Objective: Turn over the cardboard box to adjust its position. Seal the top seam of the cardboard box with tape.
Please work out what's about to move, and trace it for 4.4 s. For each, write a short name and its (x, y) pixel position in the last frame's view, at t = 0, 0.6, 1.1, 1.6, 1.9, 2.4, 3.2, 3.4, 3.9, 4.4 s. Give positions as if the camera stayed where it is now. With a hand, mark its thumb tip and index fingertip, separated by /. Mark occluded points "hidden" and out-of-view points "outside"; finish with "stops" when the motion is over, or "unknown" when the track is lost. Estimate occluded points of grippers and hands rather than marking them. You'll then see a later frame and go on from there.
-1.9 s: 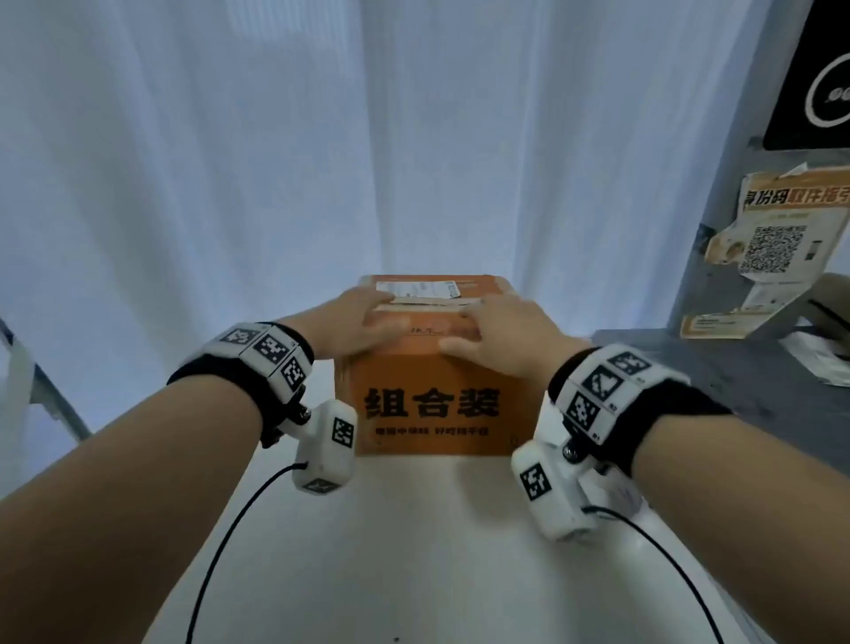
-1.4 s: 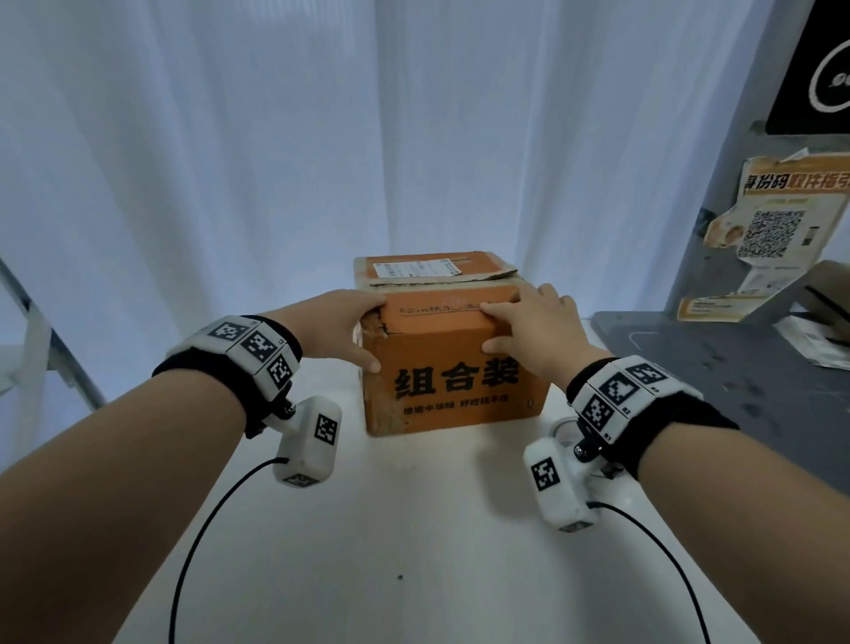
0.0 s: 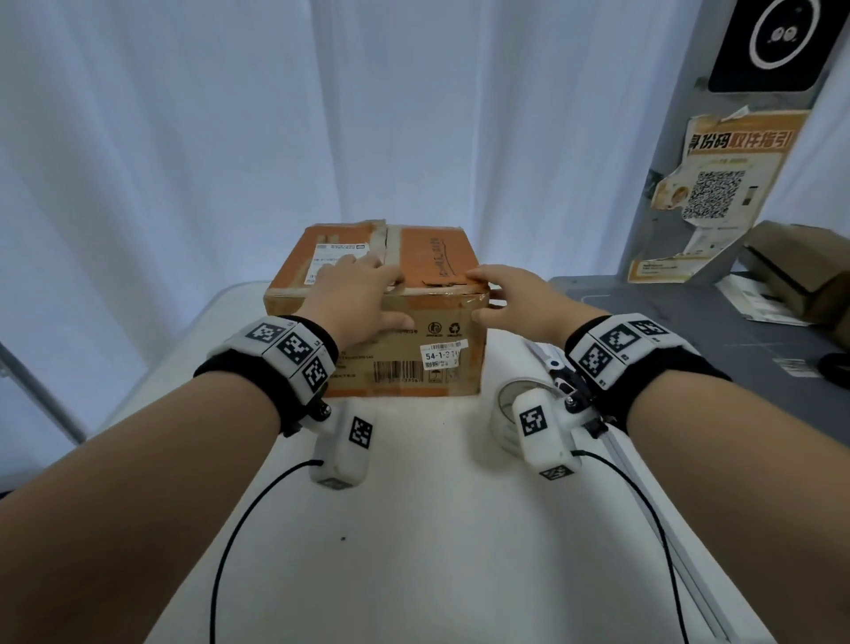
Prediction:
roll of clear tape: (521, 414) (521, 414) (505, 385) (474, 356) (491, 372) (460, 400) (534, 272) (528, 271) (532, 298) (537, 316)
left hand: (420, 322)/(402, 282) (512, 389)/(522, 360) (496, 393)/(491, 396) (465, 363)/(462, 365) (494, 319)/(477, 271) (474, 343)/(458, 350) (483, 243)/(478, 250) (476, 236)/(469, 253) (467, 224)/(461, 244) (458, 241)/(457, 257)
right hand: (472, 313)/(461, 276) (546, 358)/(537, 325) (536, 335)/(518, 345) (518, 321)/(517, 326) (493, 314)/(495, 323) (470, 336)/(467, 331) (499, 222)/(487, 217) (494, 226)/(481, 210) (495, 224)/(510, 254) (491, 263)/(502, 277)

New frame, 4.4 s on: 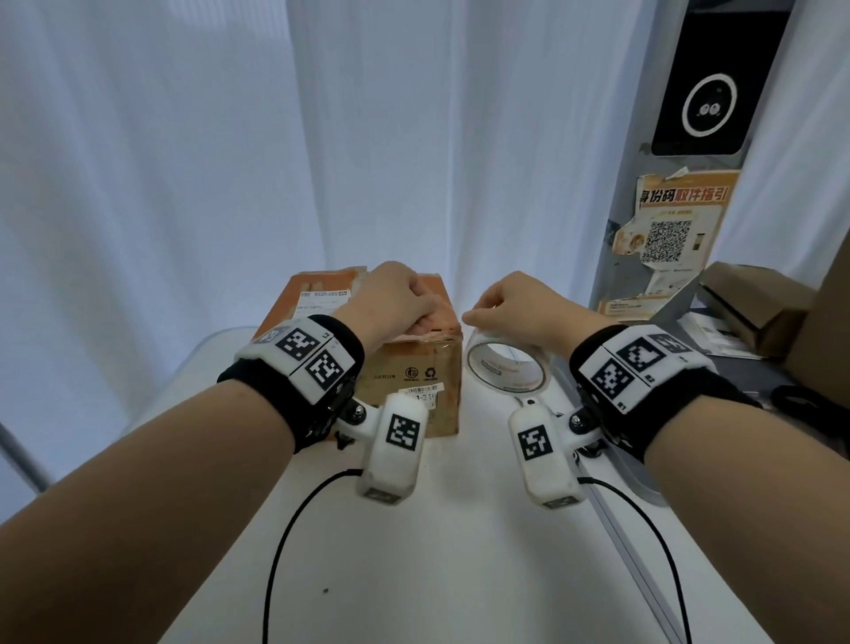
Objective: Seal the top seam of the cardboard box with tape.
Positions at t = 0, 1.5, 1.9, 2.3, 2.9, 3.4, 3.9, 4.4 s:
roll of clear tape: (507, 361) (514, 328) (509, 327) (508, 332) (505, 340) (503, 346) (477, 370) (473, 375)
left hand: (432, 295)/(432, 309) (388, 293)/(388, 310) (402, 306)/(379, 321) (403, 315)/(375, 317) (397, 324)/(361, 302) (431, 351)/(425, 314) (404, 353)/(400, 311) (419, 353)/(423, 320)
right hand: (462, 314)/(474, 326) (457, 298)/(475, 298) (443, 305)/(474, 303) (440, 313)/(475, 308) (437, 323)/(472, 319) (442, 320)/(474, 324) (428, 330)/(446, 341) (427, 326)/(445, 345)

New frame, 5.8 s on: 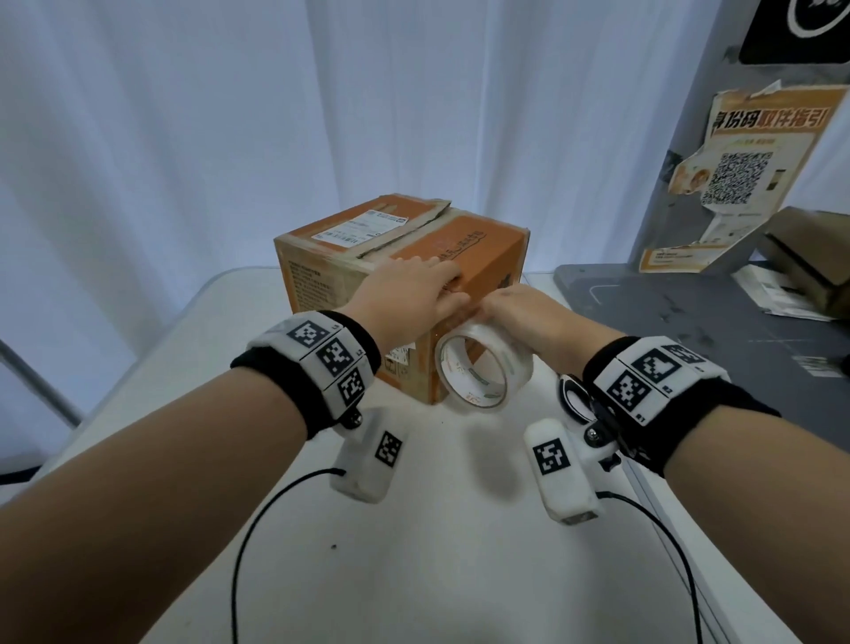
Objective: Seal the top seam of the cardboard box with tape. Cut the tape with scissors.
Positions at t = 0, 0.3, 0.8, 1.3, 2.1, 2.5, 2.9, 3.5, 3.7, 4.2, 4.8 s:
orange cardboard box: (401, 293) (412, 293) (414, 292) (416, 292) (416, 292) (416, 292) (420, 294) (465, 306) stops
roll of clear tape: (483, 365) (439, 381) (436, 393) (434, 396) (441, 401) (447, 418) (432, 397) (383, 383) (386, 382) (386, 382) (393, 381)
black and white scissors: (575, 398) (575, 398) (575, 398) (575, 398) (575, 398) (578, 379) (513, 318) (467, 299) (473, 323) (521, 364) (493, 355)
left hand: (472, 292)/(457, 279) (430, 307)/(439, 271) (432, 319)/(434, 267) (430, 313)/(436, 270) (503, 316)/(494, 303) (505, 338)/(506, 319) (454, 338)/(411, 272) (395, 315)/(362, 288) (386, 331)/(375, 333) (380, 328)/(380, 332) (378, 331)/(374, 337)
right hand: (477, 314)/(467, 317) (421, 327)/(426, 343) (421, 345)/(422, 360) (420, 348)/(423, 364) (595, 369)/(610, 373) (572, 393)/(594, 362) (503, 337)/(508, 291) (451, 320)/(465, 282) (464, 341)/(468, 311) (500, 367)/(514, 363) (479, 361)/(486, 357)

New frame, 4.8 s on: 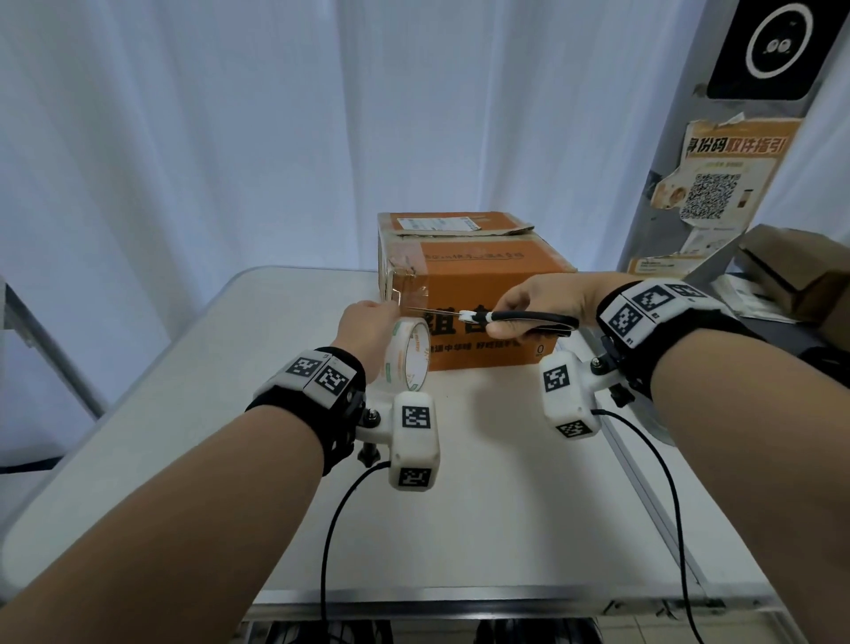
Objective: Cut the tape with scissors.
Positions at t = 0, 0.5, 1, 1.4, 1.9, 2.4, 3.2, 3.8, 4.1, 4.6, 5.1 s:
roll of clear tape: (406, 355) (408, 358) (405, 357) (405, 356) (399, 361) (395, 362) (396, 363) (390, 374) (368, 369) (340, 390) (361, 421)
black and white scissors: (494, 317) (485, 313) (484, 312) (482, 312) (482, 317) (479, 320) (473, 321) (465, 325) (495, 352) (494, 416) (489, 409)
left hand: (395, 311)/(391, 315) (398, 313)/(387, 320) (397, 313)/(396, 320) (398, 315)/(396, 321) (391, 316)/(394, 322) (392, 315)/(395, 321) (393, 320)/(393, 325) (390, 325)/(391, 332) (380, 332)/(381, 339) (385, 394)/(397, 389) (403, 408)/(396, 368)
right hand: (482, 330)/(488, 332) (478, 331)/(478, 325) (467, 324)/(482, 335) (464, 321)/(481, 338) (459, 321)/(487, 348) (456, 328)/(495, 351) (447, 327)/(494, 347) (440, 340)/(470, 353) (490, 379)/(500, 342) (513, 431)/(504, 394) (439, 313)/(440, 265)

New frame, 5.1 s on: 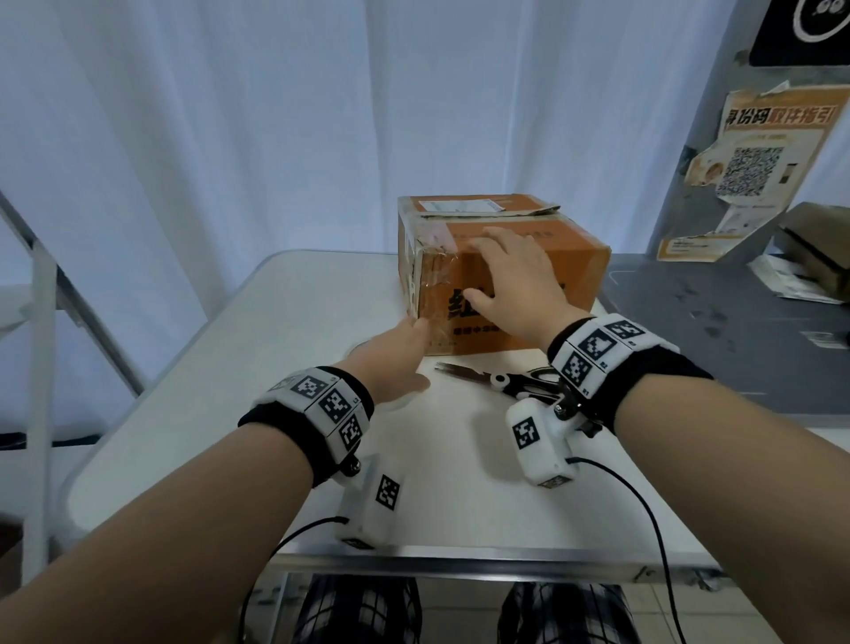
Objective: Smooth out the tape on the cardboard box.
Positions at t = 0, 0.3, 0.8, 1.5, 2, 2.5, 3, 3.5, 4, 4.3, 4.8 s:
orange cardboard box: (499, 276) (500, 273) (498, 270) (456, 266) stops
roll of clear tape: (392, 392) (383, 365) stops
left hand: (432, 381)/(424, 342) (431, 242)/(427, 238) (453, 272)/(449, 232) (472, 257)/(468, 250) (513, 272)/(499, 255) (515, 251)/(500, 252) (489, 254)/(494, 244) (468, 248)/(462, 244) (477, 257)/(458, 242) (460, 255)/(465, 240) (450, 265)/(448, 235)
right hand: (468, 287)/(470, 240) (486, 269)/(463, 237) (489, 266)/(470, 241) (531, 252)/(505, 239) (525, 249)/(501, 242) (548, 264)/(513, 241) (498, 251)/(495, 227) (494, 280)/(486, 240) (480, 264)/(483, 242) (478, 267)/(480, 236) (489, 264)/(489, 232)

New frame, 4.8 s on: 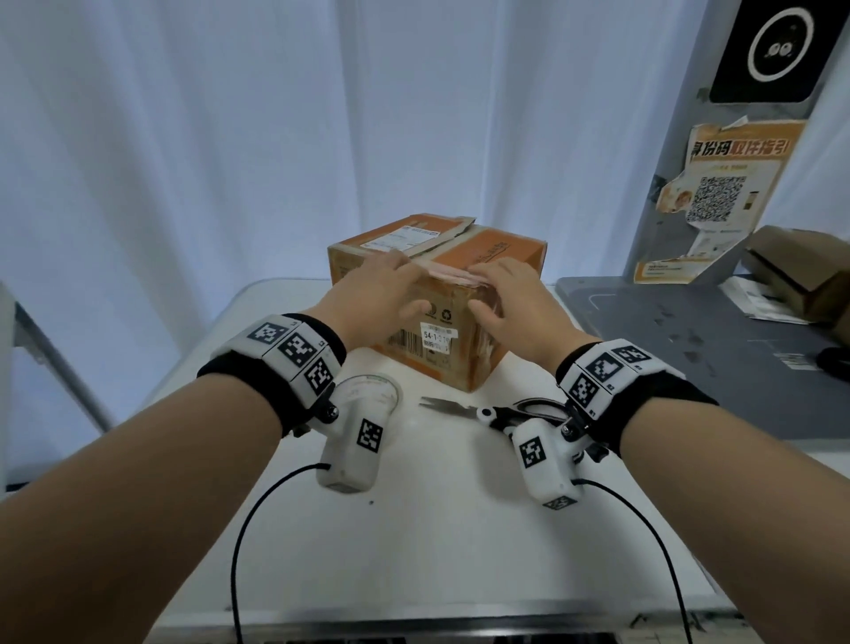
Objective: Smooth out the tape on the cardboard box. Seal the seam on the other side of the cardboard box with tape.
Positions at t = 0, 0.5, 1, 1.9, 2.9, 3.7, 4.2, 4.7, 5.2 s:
orange cardboard box: (438, 297) (439, 299) (439, 299) (439, 299) (439, 299) (439, 299) (433, 272) (440, 261) (428, 246)
roll of clear tape: (364, 406) (371, 409) (404, 309) (401, 228) (428, 225) (480, 232) (491, 214) (455, 215) (439, 212)
left hand: (432, 302)/(429, 270) (401, 403)/(402, 357) (423, 304)/(426, 252) (431, 193)/(422, 168) (438, 145)/(432, 159) (404, 191)/(404, 207) (443, 254)/(410, 241) (400, 226)/(374, 222) (355, 221)/(354, 229)
right hand: (471, 299)/(470, 266) (446, 385)/(433, 347) (431, 287)/(430, 278) (458, 166)/(459, 175) (437, 168)/(439, 185) (434, 214)/(448, 206) (441, 219)/(468, 214) (404, 203)/(421, 207) (394, 202)/(428, 207)

